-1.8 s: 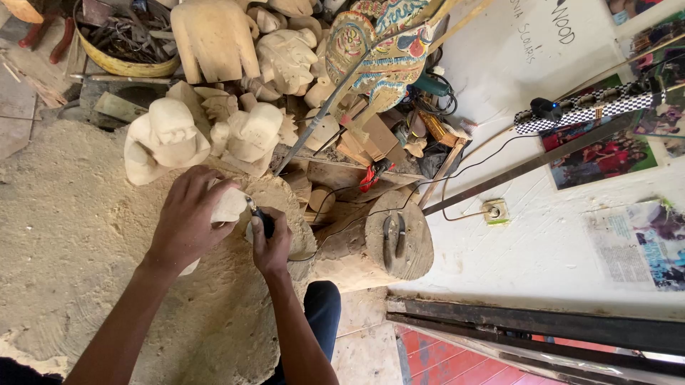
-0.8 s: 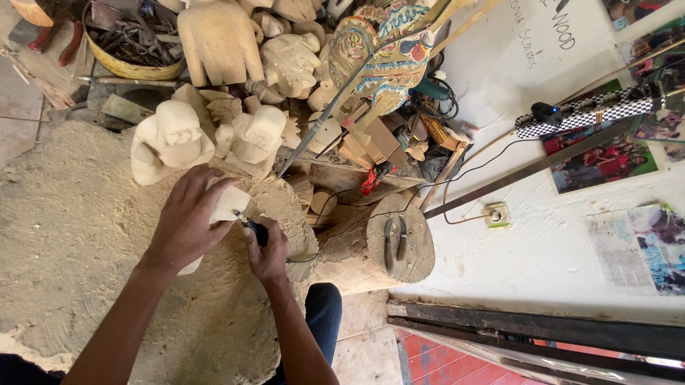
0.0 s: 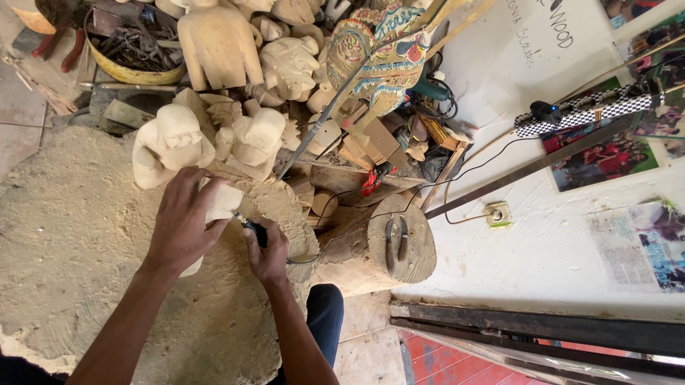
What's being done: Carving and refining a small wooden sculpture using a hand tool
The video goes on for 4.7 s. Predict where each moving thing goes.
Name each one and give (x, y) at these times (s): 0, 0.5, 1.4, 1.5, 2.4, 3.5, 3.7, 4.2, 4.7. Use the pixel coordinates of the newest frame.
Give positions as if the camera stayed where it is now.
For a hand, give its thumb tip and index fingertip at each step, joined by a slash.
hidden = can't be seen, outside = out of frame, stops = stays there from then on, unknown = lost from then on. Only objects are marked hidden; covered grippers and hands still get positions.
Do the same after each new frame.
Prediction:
small pale wooden sculpture with a blocky head: (219, 207) (229, 208) (226, 210) (228, 211) stops
black corded rotary carving tool: (257, 231) (256, 230) (263, 228) (263, 228) (258, 229) (270, 227) (262, 231) (258, 235) (258, 235)
left hand: (225, 218)/(227, 182) (232, 219)/(239, 184) (229, 225)/(238, 179) (230, 224)/(240, 181) (233, 226)/(246, 185) (233, 227)/(245, 185) stops
right hand: (246, 228)/(254, 222) (246, 227)/(251, 220) (256, 224)/(257, 218) (256, 224)/(258, 219) (249, 228)/(251, 222) (261, 226)/(269, 222) (249, 227)/(263, 226) (246, 228)/(257, 230) (249, 226)/(258, 231)

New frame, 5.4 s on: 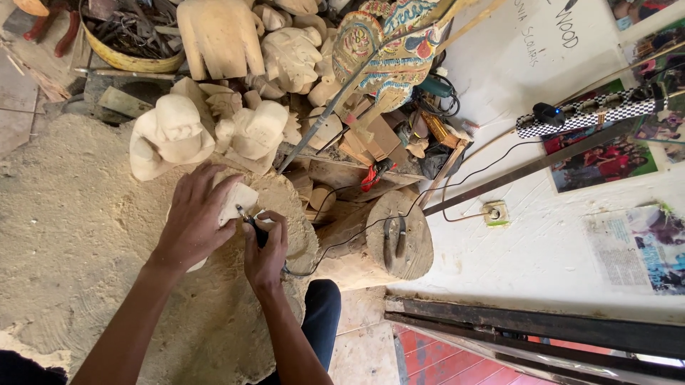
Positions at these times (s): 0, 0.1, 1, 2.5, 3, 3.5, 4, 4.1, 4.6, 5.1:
right hand: (247, 222)/(258, 226) (247, 223)/(257, 227) (248, 223)/(260, 225) (259, 218)/(264, 219) stops

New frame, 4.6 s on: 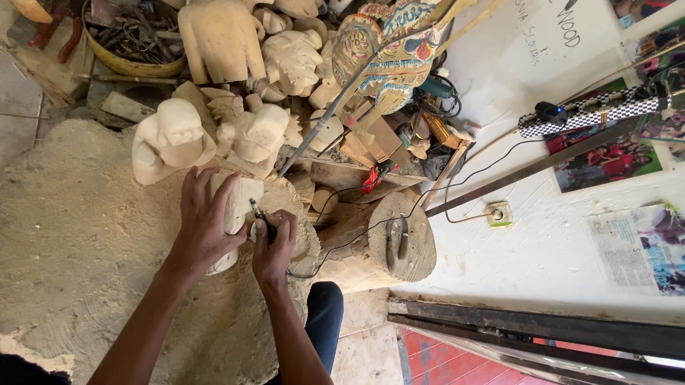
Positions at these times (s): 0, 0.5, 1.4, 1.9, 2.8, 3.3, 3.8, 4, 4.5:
small pale wooden sculpture with a blocky head: (234, 214) (235, 214) (235, 215) (234, 214) (231, 214) (228, 215) (228, 216) (226, 215) (220, 215)
left hand: (243, 226)/(241, 170) (243, 228)/(240, 172) (241, 230)/(240, 174) (242, 230)/(239, 174) (242, 230)/(236, 174) (240, 231)/(232, 175) (240, 231)/(231, 175) (239, 232)/(229, 174) (223, 242)/(235, 169)

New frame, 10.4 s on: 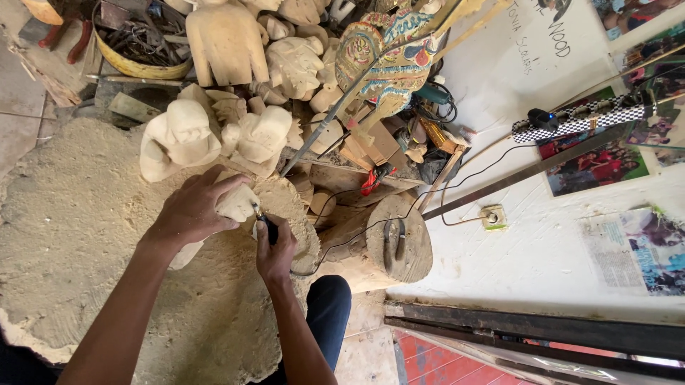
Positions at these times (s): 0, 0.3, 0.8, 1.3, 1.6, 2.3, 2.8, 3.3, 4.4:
left hand: (241, 228)/(247, 178) (239, 230)/(249, 179) (240, 228)/(247, 178) (237, 235)/(231, 173) stops
right hand: (262, 222)/(266, 219) (265, 220)/(268, 217) (258, 225)/(264, 221) (257, 229)/(262, 225) (255, 227)/(260, 224) stops

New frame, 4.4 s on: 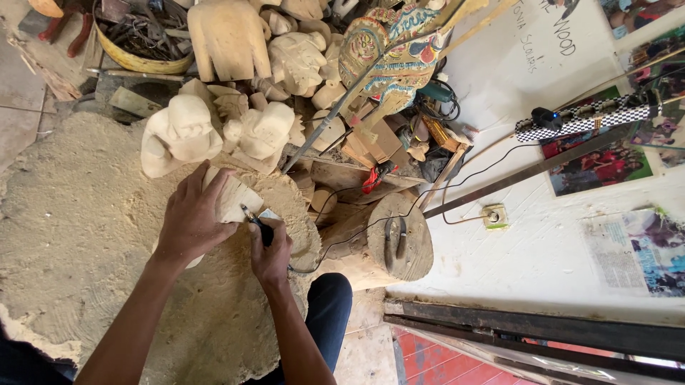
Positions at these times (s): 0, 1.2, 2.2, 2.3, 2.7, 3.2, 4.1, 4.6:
black corded rotary carving tool: (263, 230) (263, 230) (264, 229) (262, 230) (264, 229) (264, 229) (265, 229) (278, 225)
right hand: (252, 224)/(262, 223) (251, 225)/(261, 223) (250, 224)/(260, 223) (252, 225)/(261, 223) (252, 224)/(261, 222) (253, 224)/(263, 223) (253, 223)/(263, 221) (265, 220)/(271, 219)

